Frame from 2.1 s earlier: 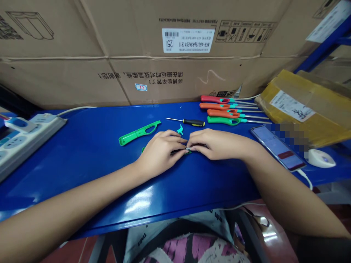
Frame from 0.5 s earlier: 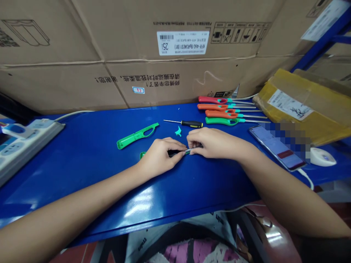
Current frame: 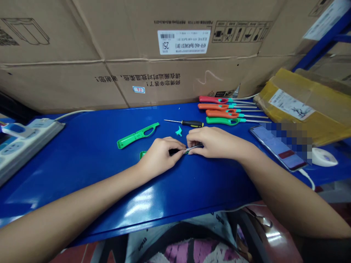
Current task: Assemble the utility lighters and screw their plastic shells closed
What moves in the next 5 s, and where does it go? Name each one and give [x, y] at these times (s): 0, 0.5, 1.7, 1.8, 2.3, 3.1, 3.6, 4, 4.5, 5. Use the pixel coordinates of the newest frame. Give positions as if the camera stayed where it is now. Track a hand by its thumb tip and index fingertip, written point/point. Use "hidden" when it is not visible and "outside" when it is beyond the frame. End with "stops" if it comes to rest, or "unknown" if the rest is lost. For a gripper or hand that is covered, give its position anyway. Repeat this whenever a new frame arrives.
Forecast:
green utility lighter body with metal nozzle: [183, 153] [183, 152] [183, 153] [183, 153] [183, 153] [186, 154] [182, 153] [174, 153] [170, 153] [170, 154]
left hand: [185, 151]/[190, 154] [185, 150]/[192, 152] [185, 151]/[192, 153] [185, 152]/[192, 154] [185, 153]/[192, 153] [188, 157]/[193, 155] [187, 155]/[190, 145] [161, 153]/[167, 144] [158, 158]/[173, 157] [159, 161]/[173, 157]
right hand: [191, 151]/[194, 150] [197, 147]/[195, 151] [197, 148]/[196, 151] [196, 148]/[196, 152] [196, 148]/[195, 154] [194, 150]/[196, 154] [195, 151]/[195, 152] [188, 151]/[191, 154] [177, 156]/[176, 157] [177, 155]/[176, 159]

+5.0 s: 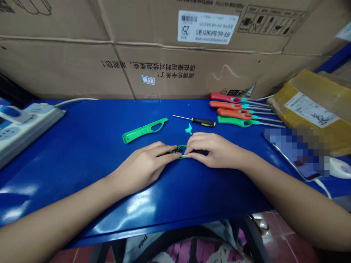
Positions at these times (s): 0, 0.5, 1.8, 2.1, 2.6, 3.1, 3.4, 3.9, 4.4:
small teal plastic trigger: [189, 129] [189, 129] [189, 129] [189, 129] [189, 129] [192, 131] [182, 141] [181, 148] [180, 149]
left hand: [169, 160]/[184, 156] [169, 162]/[184, 157] [166, 164]/[184, 158] [167, 165]/[185, 158] [168, 163]/[184, 158] [173, 163]/[184, 154] [173, 153]/[178, 135] [176, 155]/[178, 154] [178, 155]/[180, 150]
right hand: [188, 155]/[187, 159] [192, 155]/[189, 158] [191, 156]/[191, 160] [192, 155]/[189, 152] [195, 135]/[190, 130] [193, 136]/[190, 135] [188, 145]/[179, 136] [181, 153]/[179, 146] [182, 152]/[181, 154]

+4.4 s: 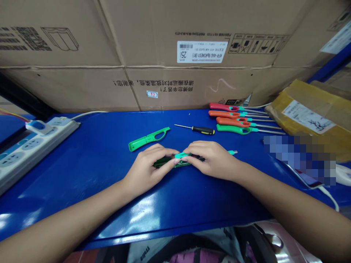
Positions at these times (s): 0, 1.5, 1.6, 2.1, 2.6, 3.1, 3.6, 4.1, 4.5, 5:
small teal plastic trigger: [181, 156] [181, 157] [180, 158] [181, 157] [181, 159] [189, 152] [185, 159] [184, 158] [187, 160] [187, 159]
left hand: [179, 162]/[181, 157] [180, 162]/[180, 152] [176, 159]/[179, 153] [177, 160]/[178, 160] [179, 164]/[179, 163] [177, 166]/[181, 153] [177, 165]/[183, 157] [177, 166]/[182, 157] [175, 166]/[188, 158] [175, 166]/[189, 158]
right hand: [183, 159]/[182, 161] [185, 161]/[179, 159] [183, 165]/[176, 158] [186, 160]/[179, 155] [184, 165]/[175, 161] [191, 155]/[185, 149] [187, 160]/[183, 160] [187, 160]/[187, 158] [189, 155]/[191, 158] [194, 158]/[196, 164]

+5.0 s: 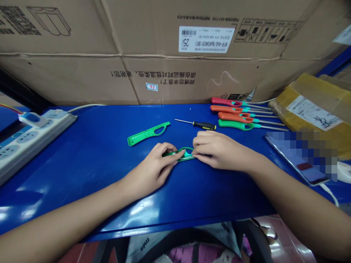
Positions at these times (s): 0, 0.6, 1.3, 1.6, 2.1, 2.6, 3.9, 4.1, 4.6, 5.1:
green utility lighter body with metal nozzle: [184, 155] [179, 157] [178, 156] [178, 157] [177, 157] [178, 154] [181, 157] [182, 158] [181, 157] [177, 154]
small teal plastic trigger: [187, 155] [179, 158] [179, 159] [178, 157] [177, 157] [178, 155] [179, 160] [178, 160] [177, 159] [178, 154]
left hand: [175, 161]/[190, 153] [179, 159]/[179, 152] [179, 155]/[180, 150] [176, 151]/[180, 150] [176, 150]/[180, 151] [178, 157]/[179, 149] [178, 165]/[180, 160] [178, 165]/[182, 156] [177, 164]/[177, 159] [174, 163]/[180, 147]
right hand: [195, 154]/[197, 159] [189, 159]/[190, 162] [187, 158]/[187, 163] [188, 158]/[188, 163] [188, 156]/[189, 163] [186, 162]/[182, 149] [184, 164]/[184, 159] [184, 164]/[184, 158] [183, 164]/[183, 157] [180, 159]/[180, 155]

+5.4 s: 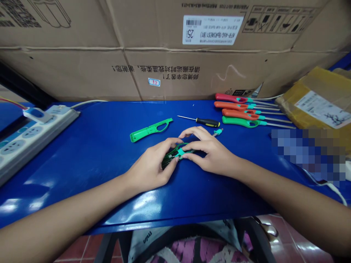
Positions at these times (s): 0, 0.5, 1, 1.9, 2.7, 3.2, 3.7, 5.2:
green utility lighter body with metal nozzle: [179, 151] [179, 152] [181, 151] [186, 156] [186, 153] [184, 149] [181, 149] [183, 152]
green plastic half shell: [151, 129] [151, 129] [151, 129] [151, 129] [151, 129] [151, 129] [151, 129] [181, 145]
small teal plastic trigger: [180, 152] [180, 153] [180, 153] [186, 158] [182, 154] [186, 148] [186, 148] hidden
left hand: [177, 159]/[184, 143] [179, 158]/[185, 145] [176, 155]/[182, 144] [178, 163]/[192, 157] [178, 166]/[194, 158] [170, 147]/[176, 145] [169, 147]/[175, 143] [172, 156]/[175, 140]
right hand: [183, 155]/[180, 156] [183, 155]/[182, 156] [185, 156]/[185, 146] [199, 156]/[199, 157] [192, 153]/[194, 154] [195, 150]/[198, 148] [192, 149]/[193, 143] [193, 151]/[189, 140]

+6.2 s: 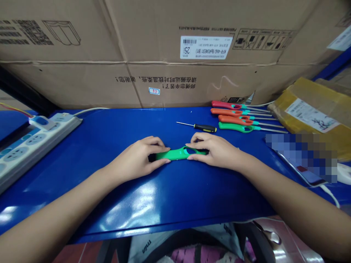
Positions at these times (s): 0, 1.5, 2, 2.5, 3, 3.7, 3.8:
green utility lighter body with metal nozzle: [179, 156] [182, 153] [181, 154] [180, 157] [180, 155] [182, 149] [181, 148]
left hand: [170, 160]/[173, 152] [168, 156]/[174, 150] [173, 159]/[175, 153] [175, 149]/[179, 146] [179, 161]/[182, 151] [169, 153]/[176, 148] [170, 149]/[175, 146]
right hand: [189, 158]/[185, 148] [195, 156]/[193, 152] [191, 155]/[190, 154] [187, 154]/[186, 156] [187, 160]/[181, 152] [198, 149]/[198, 151] [197, 148]/[196, 151]

